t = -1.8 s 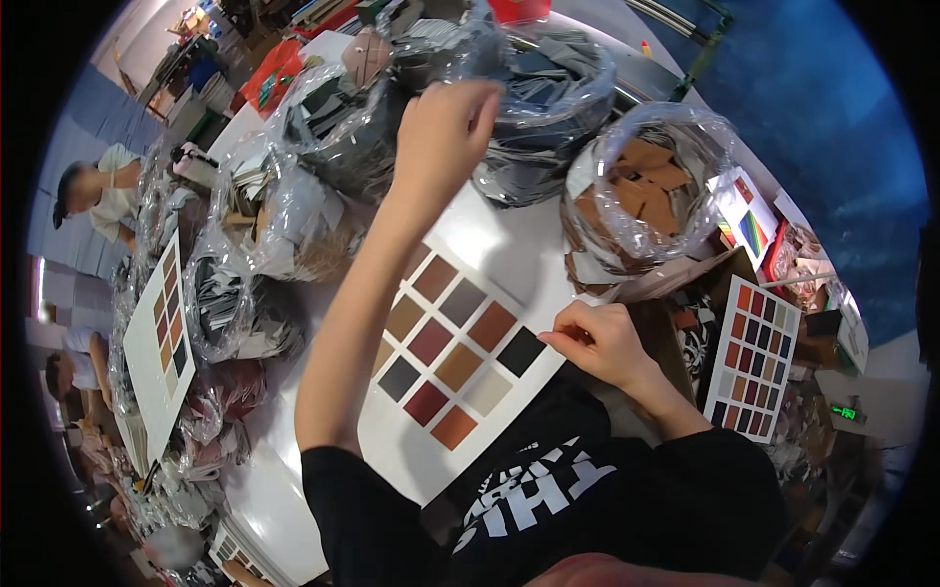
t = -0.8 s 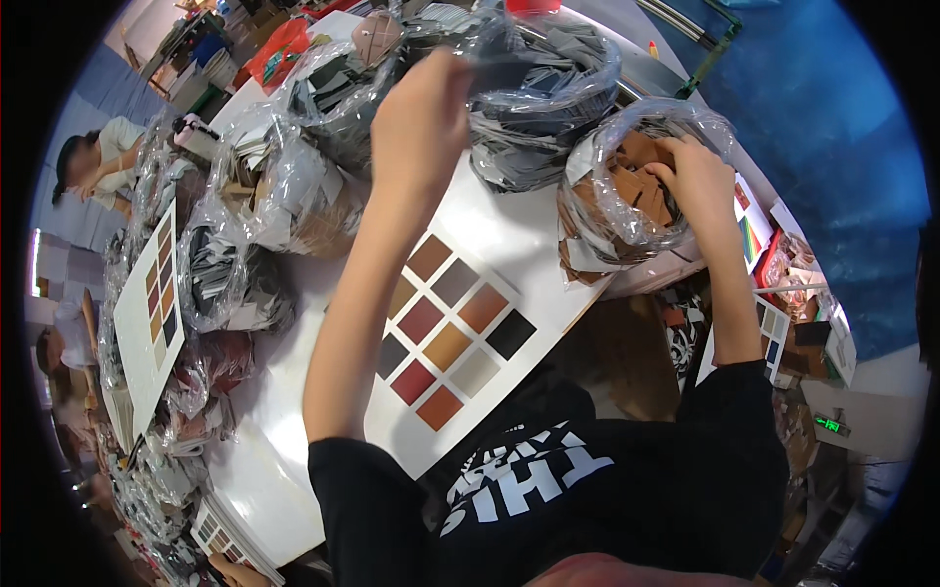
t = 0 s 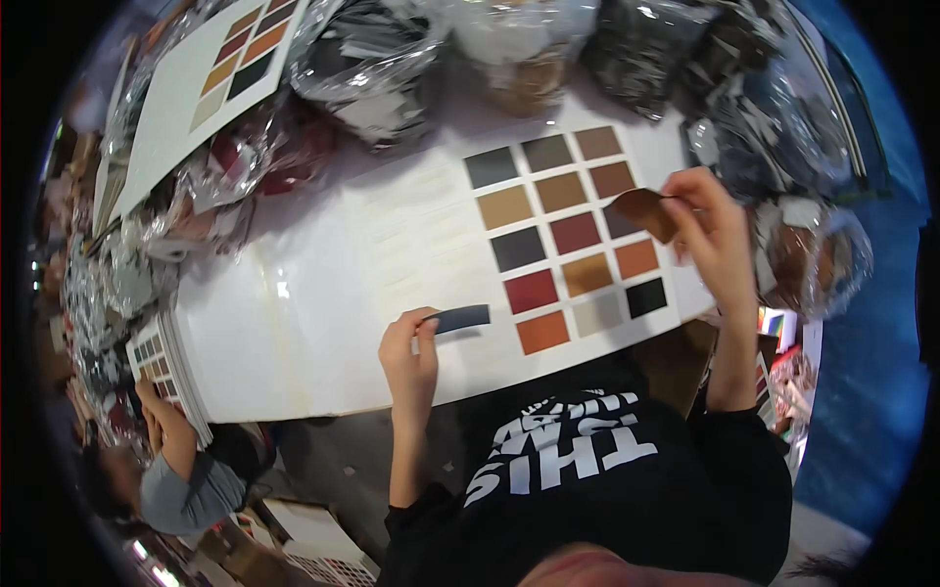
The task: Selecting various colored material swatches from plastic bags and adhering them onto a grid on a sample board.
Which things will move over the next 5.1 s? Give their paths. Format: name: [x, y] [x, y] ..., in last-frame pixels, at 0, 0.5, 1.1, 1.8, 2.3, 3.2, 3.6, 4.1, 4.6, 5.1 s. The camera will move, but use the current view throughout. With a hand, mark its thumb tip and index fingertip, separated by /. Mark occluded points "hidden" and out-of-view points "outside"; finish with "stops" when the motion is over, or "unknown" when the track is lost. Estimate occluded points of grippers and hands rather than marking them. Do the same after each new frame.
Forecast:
white sample board with swatch grid: [511, 260] [511, 260] [511, 260] [511, 260] [511, 260] [511, 260] [511, 260] [511, 260] [493, 260] [271, 385]
dark blue swatch: [458, 317] [470, 325] [485, 338] [474, 330] [468, 308] [463, 226] [458, 229] [211, 333] stops
caramel brown swatch: [645, 213] [470, 225] [451, 239] [445, 237] [442, 230] stops
left hand: [430, 321]/[430, 317] [413, 303]/[409, 295] [425, 284]/[420, 281] [426, 278]/[422, 275] [408, 263]/[411, 238] [412, 239]/[413, 204] [419, 240]/[414, 206] [460, 230]/[450, 190] [570, 378]/[575, 338] [542, 404]/[540, 373]
right hand: [669, 204]/[668, 195] [488, 205]/[488, 207] [469, 229]/[478, 237] [465, 231]/[478, 234] [465, 252]/[456, 231] [452, 185]/[462, 193] [450, 187]/[468, 184] [646, 219]/[657, 198] [656, 244]/[648, 215] [364, 290]/[337, 246]

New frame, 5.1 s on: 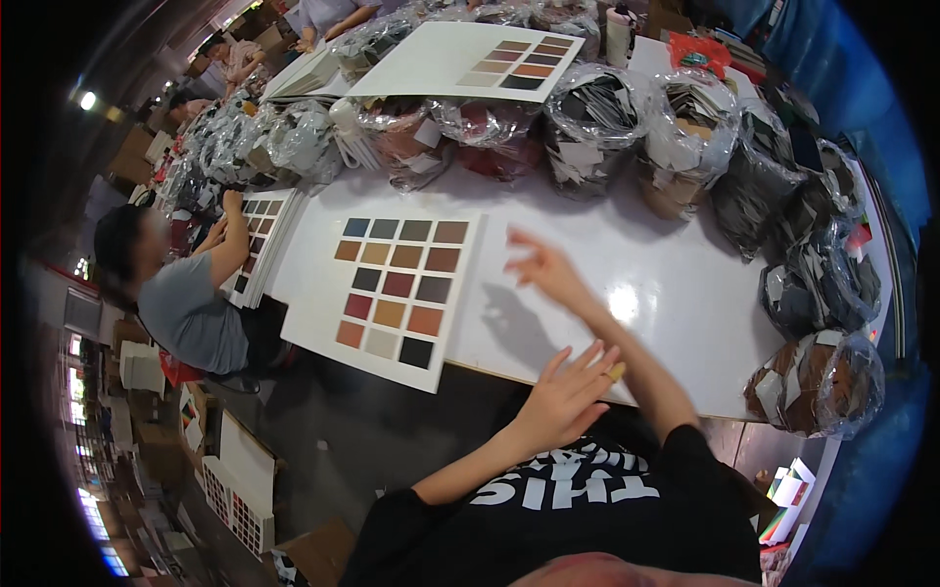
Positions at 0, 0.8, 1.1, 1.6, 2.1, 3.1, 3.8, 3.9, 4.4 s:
white sample board with swatch grid: [372, 291] [243, 239] stops
white sample board with swatch grid: [463, 62] [445, 36] [486, 82] [610, 315] stops
left hand: [600, 404]/[617, 368] [551, 366]/[555, 335] [498, 328]/[514, 302] [464, 320]/[483, 301] [500, 325]/[487, 300] [398, 115]/[400, 110] [409, 109]/[402, 104] [391, 106]/[386, 102] [461, 316]/[459, 308]
right hand: [512, 263]/[511, 225] [542, 34]/[550, 31] [685, 166]/[675, 142] [717, 432]/[716, 404] [717, 406]/[722, 382] [657, 294]/[655, 269] [481, 120]/[476, 108] [469, 126]/[466, 114] [470, 116]/[467, 108]

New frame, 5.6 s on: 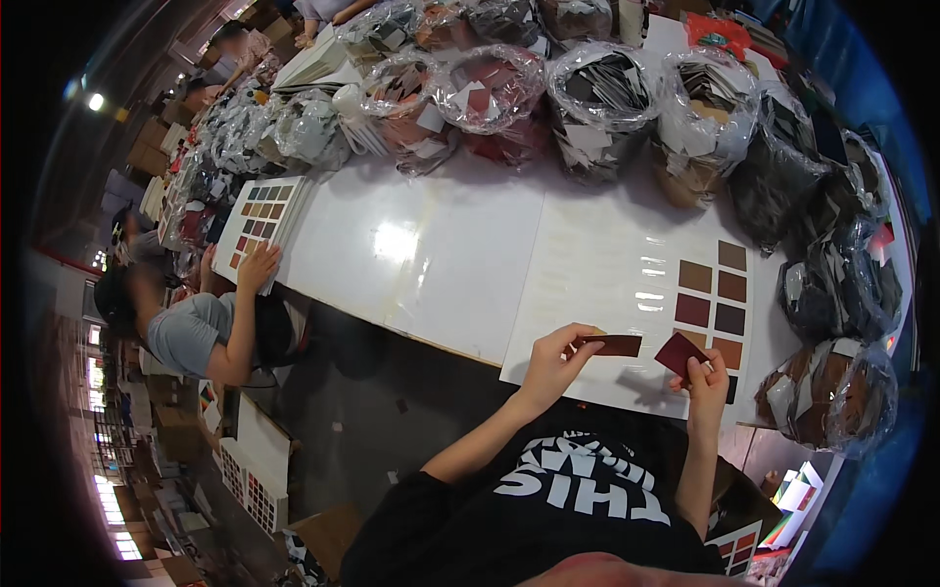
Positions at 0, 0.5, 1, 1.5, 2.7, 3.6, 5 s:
rust orange swatch: [613, 345] [587, 370] [588, 388] [618, 393] [620, 381] [629, 379] [634, 373]
dark red swatch: [680, 355] [658, 356] [664, 347] [639, 345] [643, 337] stops
left hand: [598, 342]/[595, 335] [569, 359]/[571, 354] [569, 375]/[572, 373] [607, 375]/[608, 373] [603, 368]/[617, 355] [600, 405]/[616, 380] [564, 97]/[565, 88]
right hand: [691, 357]/[693, 353] [677, 355]/[677, 352] [681, 350]/[684, 357] [658, 346]/[661, 355] [641, 375]/[646, 363] [643, 378]/[650, 391] [626, 347]/[616, 330]

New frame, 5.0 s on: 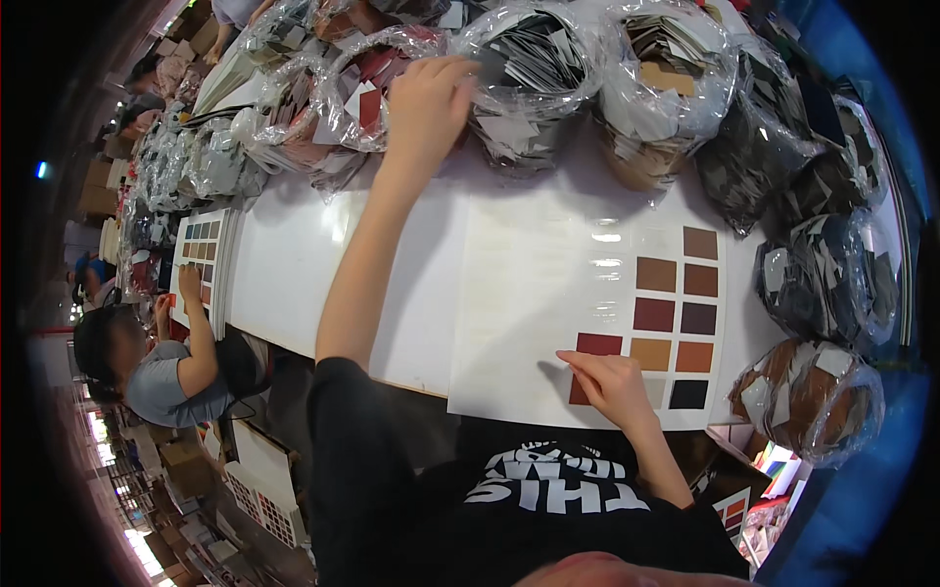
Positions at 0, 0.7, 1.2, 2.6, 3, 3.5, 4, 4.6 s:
charcoal black swatch: [486, 66] [496, 67] [500, 63] [551, 299] [561, 315] [584, 328] [595, 306] [594, 307]
tan swatch: [667, 78] [667, 78] [665, 79] [655, 268] [654, 284] [610, 276] stops
left hand: [471, 83]/[472, 70] [511, 64]/[502, 63] [483, 71]/[477, 48] [531, 305]/[531, 296] [532, 319]/[542, 312] [557, 326]/[560, 322] [580, 310]/[574, 304] [572, 309]/[570, 305]
right hand: [578, 367]/[564, 352] [727, 116]/[721, 99] [674, 87]/[678, 79] [684, 257]/[684, 258] [674, 287]/[676, 292] [630, 278]/[635, 285] [624, 276]/[628, 285] [625, 277]/[635, 280]

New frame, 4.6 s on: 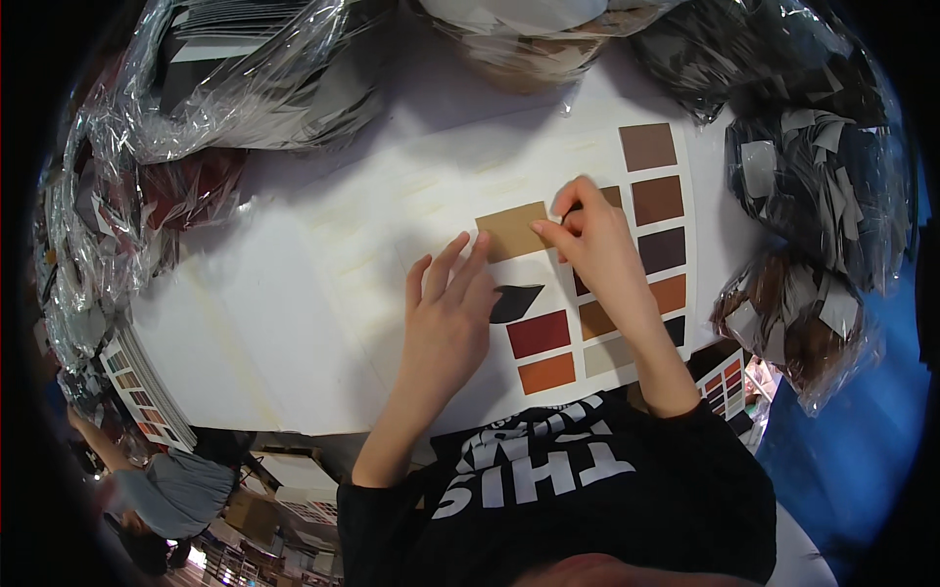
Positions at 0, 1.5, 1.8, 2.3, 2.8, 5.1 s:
charcoal black swatch: [513, 302] [525, 286] stops
left hand: [484, 294]/[480, 293] [502, 329]/[498, 299] [542, 331]/[546, 285] [597, 293]/[623, 256] outside [481, 385]/[475, 365]
right hand: [543, 220]/[559, 219] [550, 275]/[564, 282] [571, 274]/[595, 278] [632, 322]/[651, 325] [851, 355]/[876, 337] unknown

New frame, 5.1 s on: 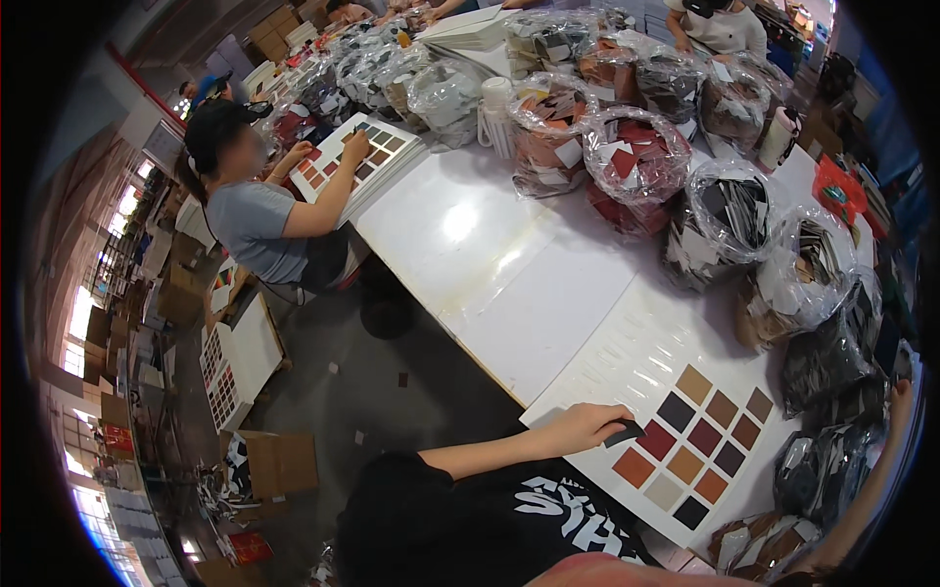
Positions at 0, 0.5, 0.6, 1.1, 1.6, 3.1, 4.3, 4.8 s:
slate gray swatch: [624, 433] [648, 418] [656, 422] [705, 410] [706, 406] [703, 357] [702, 352] [737, 380]
dark olive gray swatch: hidden hidden [824, 415] [713, 386] [715, 389] [729, 386] stops
left hand: [618, 426]/[623, 416] [632, 410]/[635, 408] [640, 410]/[641, 409] [687, 402]/[693, 397] [691, 402]/[693, 394] [663, 353]/[678, 340] [674, 383]/[699, 364] [745, 388]/[763, 382]

